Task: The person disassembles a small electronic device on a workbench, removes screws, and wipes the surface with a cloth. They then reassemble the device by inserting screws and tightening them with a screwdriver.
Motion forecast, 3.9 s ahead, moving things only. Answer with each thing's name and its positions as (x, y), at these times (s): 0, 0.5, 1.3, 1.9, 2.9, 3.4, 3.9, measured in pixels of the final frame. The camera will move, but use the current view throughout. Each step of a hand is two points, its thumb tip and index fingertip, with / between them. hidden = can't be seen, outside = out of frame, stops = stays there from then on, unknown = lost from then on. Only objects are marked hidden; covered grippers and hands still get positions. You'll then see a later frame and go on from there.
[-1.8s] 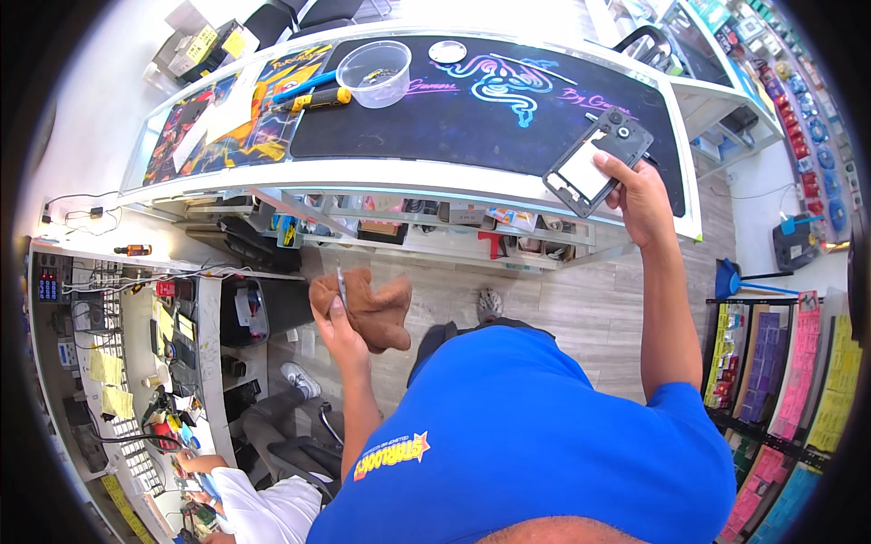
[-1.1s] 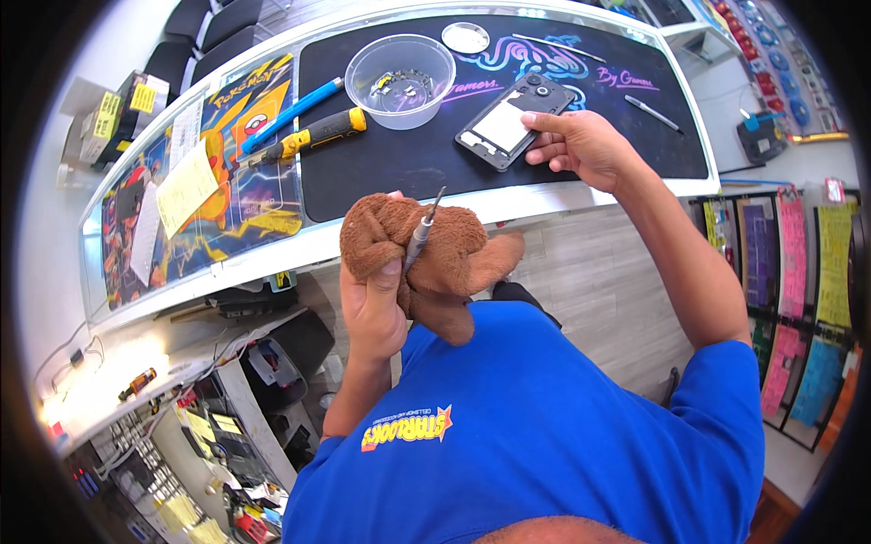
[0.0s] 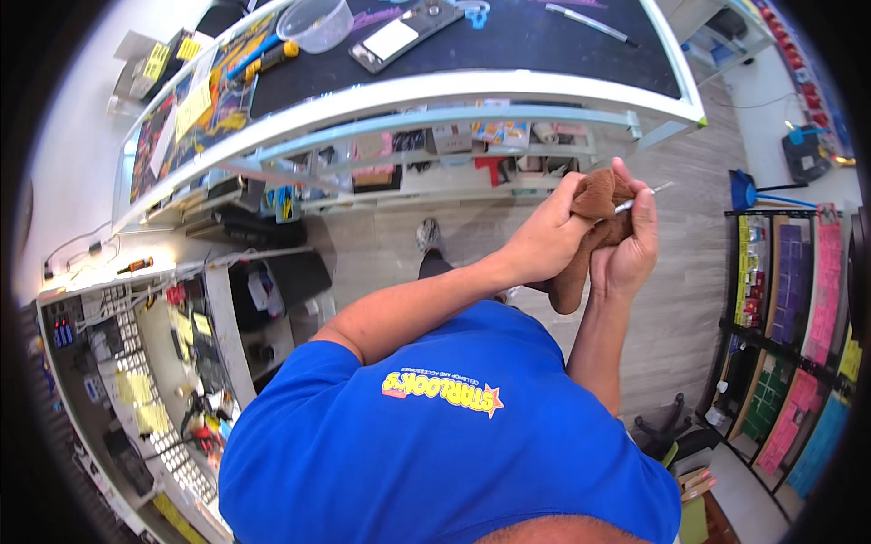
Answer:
black smartphone with back cover off: (406, 33) (406, 33) (366, 45) (401, 28) stops
brown cloth: (589, 231) (436, 272) hidden hidden hidden hidden hidden
silver precision screwdriver with red cap: (629, 205) (644, 146) (655, 52) (663, 21) (463, 25) (487, 61) (479, 30)
left hand: (597, 211)/(599, 192) (426, 237)/(431, 239) (473, 14)/(473, 4) outside/(500, 3) (416, 46)/(420, 41) (436, 80)/(434, 73) (449, 58)/(445, 58)
right hand: (652, 196)/(633, 179) (583, 276)/(567, 277) (655, 56)/(646, 44) (679, 15)/(682, 8) (481, 31)/(454, 12) (491, 67)/(490, 58) (503, 29)/(486, 11)

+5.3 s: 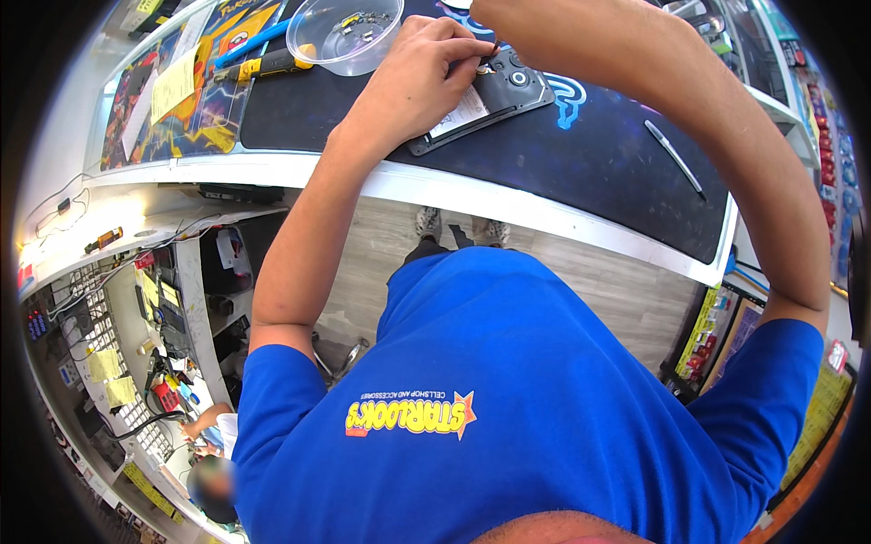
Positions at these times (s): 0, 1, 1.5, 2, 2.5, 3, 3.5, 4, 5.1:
black smartphone with back cover off: (487, 99) (477, 97) (448, 99) (448, 99) (461, 99) (474, 98) (490, 102) (472, 104) (472, 104)
silver precision screwdriver with red cap: (495, 44) (500, 48) (506, 44) (502, 51) (501, 51) (603, 85) (698, 141) (747, 209) (692, 390)
left hand: (476, 60)/(490, 48) (471, 143)/(454, 65) (295, 78)/(405, 55) (319, 92)/(398, 67) (451, 154)/(414, 84) (446, 158)/(418, 76) (434, 133)/(448, 66) (699, 142)/(690, 104) (626, 407)/(665, 278)
right hand: (516, 33)/(522, 29) (526, 27)/(528, 28) (539, 29)/(546, 30) (530, 30)/(544, 30) (530, 31)/(541, 32) (526, 24)/(540, 25) (717, 135)/(707, 155) (760, 214)/(742, 235) (706, 391)/(636, 416)

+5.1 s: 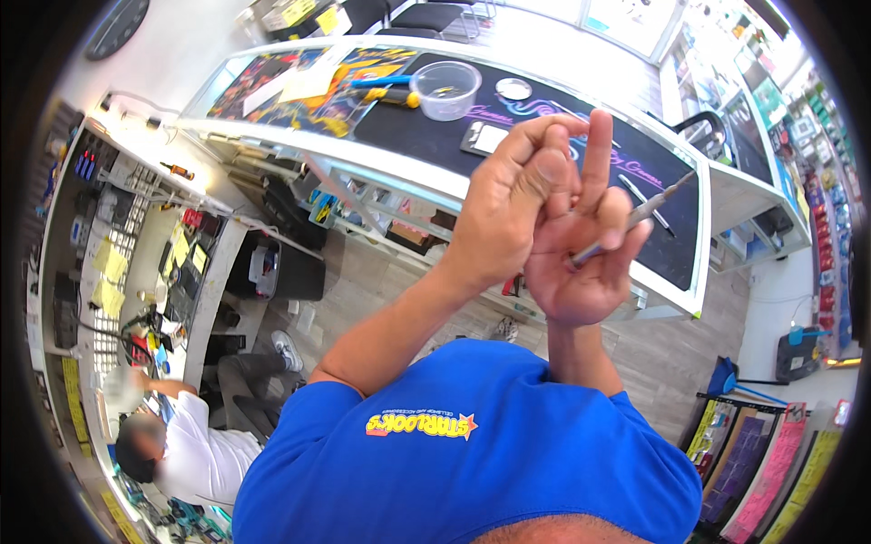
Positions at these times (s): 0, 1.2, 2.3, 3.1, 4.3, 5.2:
silver precision screwdriver with red cap: (634, 218) (303, 316) (366, 246) (277, 272) (641, 171) (667, 176)
left hand: (556, 135)/(580, 140) (243, 227)/(288, 261) (251, 263)/(288, 260) (205, 233)/(251, 185) (572, 191)/(546, 195) (515, 112)/(510, 85)
right hand: (652, 231)/(604, 253) (307, 323)/(308, 338) (397, 220)/(360, 277) (267, 277)/(252, 264) (610, 178)/(588, 175) (678, 178)/(631, 179)

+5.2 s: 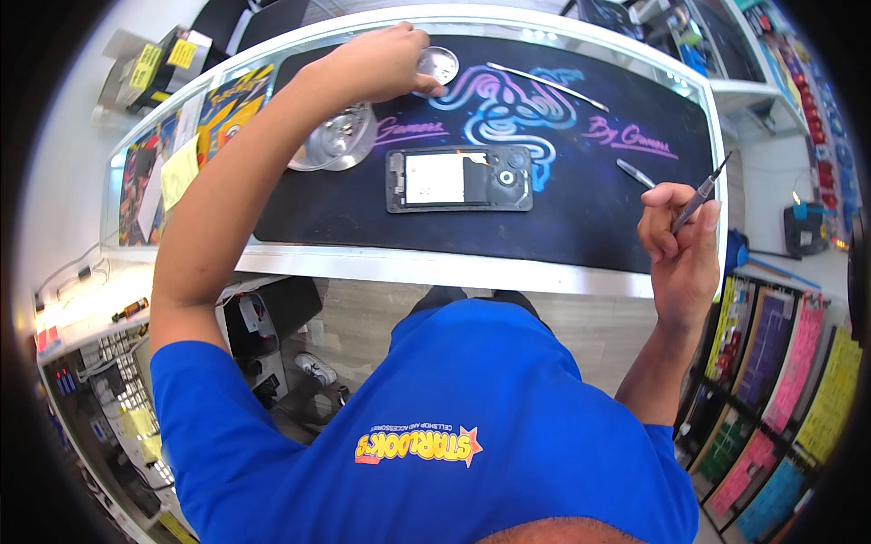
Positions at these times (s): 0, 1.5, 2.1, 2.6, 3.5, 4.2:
black smartphone with back cover off: (459, 180) (459, 180) (459, 180) (459, 180) (459, 180) (483, 181)
silver precision screwdriver with red cap: (698, 197) (706, 218) (655, 181) (641, 179) (609, 213) (528, 143)
small round white screw dish: (437, 65) (500, 105) (509, 106) stops
left hand: (439, 90)/(418, 49) (502, 99)/(495, 88) (548, 174)/(544, 152) (403, 185)/(436, 210) (502, 232)/(482, 204) (507, 152)/(497, 138)
right hand: (715, 204)/(644, 196) (716, 219)/(671, 216) (671, 195)/(672, 173) (659, 203)/(659, 172) (636, 234)/(646, 209) (575, 153)/(562, 135)

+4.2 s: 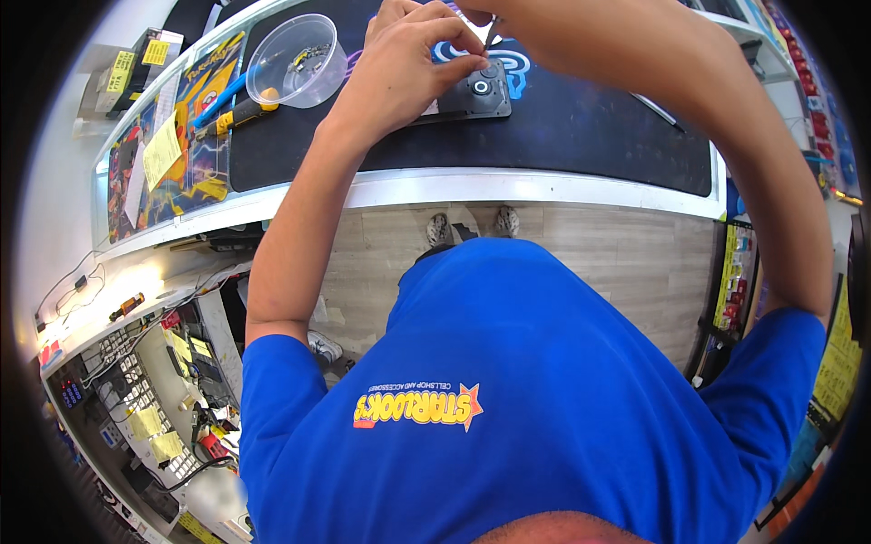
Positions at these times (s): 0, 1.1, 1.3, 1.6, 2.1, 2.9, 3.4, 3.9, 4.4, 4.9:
black smartphone with back cover off: (457, 95) (454, 96) (444, 94) (441, 93) (439, 94) (448, 93) stops
silver precision screwdriver with red cap: (490, 33) (486, 48) (478, 52) (486, 45) (494, 44) (499, 11) (654, 85) (613, 64) (519, 29) (498, 47)
left hand: (478, 63)/(466, 52) (464, 81)/(460, 55) (450, 133)/(437, 82) (439, 135)/(426, 91) (434, 132)/(424, 93) (430, 86)/(425, 68) (462, 24)/(449, 18) (433, 9)/(433, 41) (381, 52)/(394, 33) (375, 69)/(392, 53)
right hand: (539, 33)/(525, 24) (504, 24)/(484, 21) (499, 21)/(450, 13) (495, 11)/(459, 1) (510, 24)/(503, 21) outside (666, 90)/(657, 76) (629, 72)/(616, 55) (548, 38)/(528, 13) (528, 59)/(504, 11)

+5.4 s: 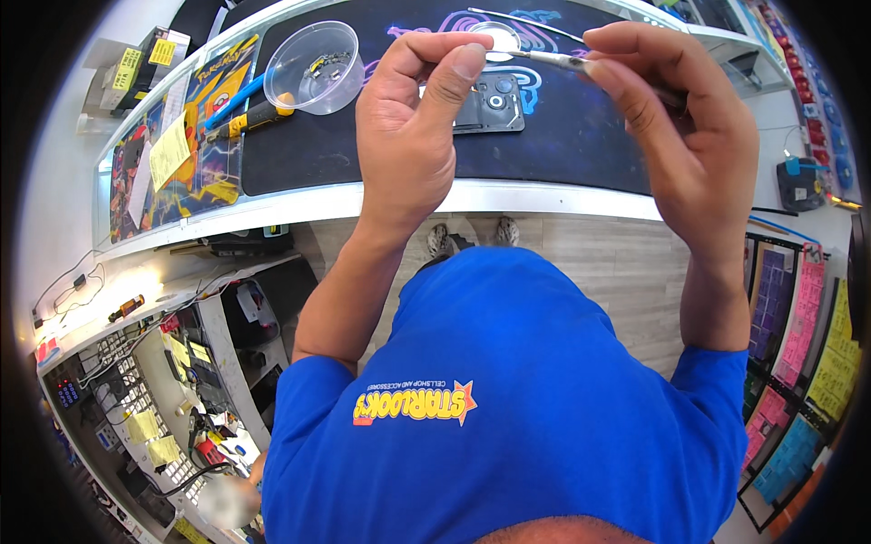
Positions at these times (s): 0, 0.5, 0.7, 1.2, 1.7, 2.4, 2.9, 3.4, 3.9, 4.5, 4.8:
silver precision screwdriver with red cap: (578, 64) (538, 43) (514, 57) (521, 62) (516, 70) (516, 72) (520, 69) (628, 27) (661, 93) (563, 59) (533, 67)
left hand: (477, 59)/(487, 48) (504, 73)/(496, 64) (492, 75)/(492, 69) (501, 80)/(506, 73) (479, 93)/(475, 63) (469, 137)/(447, 68) (470, 140)/(448, 73) (497, 46)/(491, 39) (484, 23)/(471, 30) (467, 80)/(452, 58) (432, 97)/(411, 68)
right hand: (605, 73)/(594, 36) (564, 45)/(548, 35) (537, 41)/(505, 27) (555, 43)/(523, 27) (546, 41)/(512, 26) (522, 35)/(493, 21) (553, 48)/(555, 47) (639, 34)/(636, 23) (671, 100)/(666, 91) (581, 69)/(574, 51) (557, 84)/(549, 57)

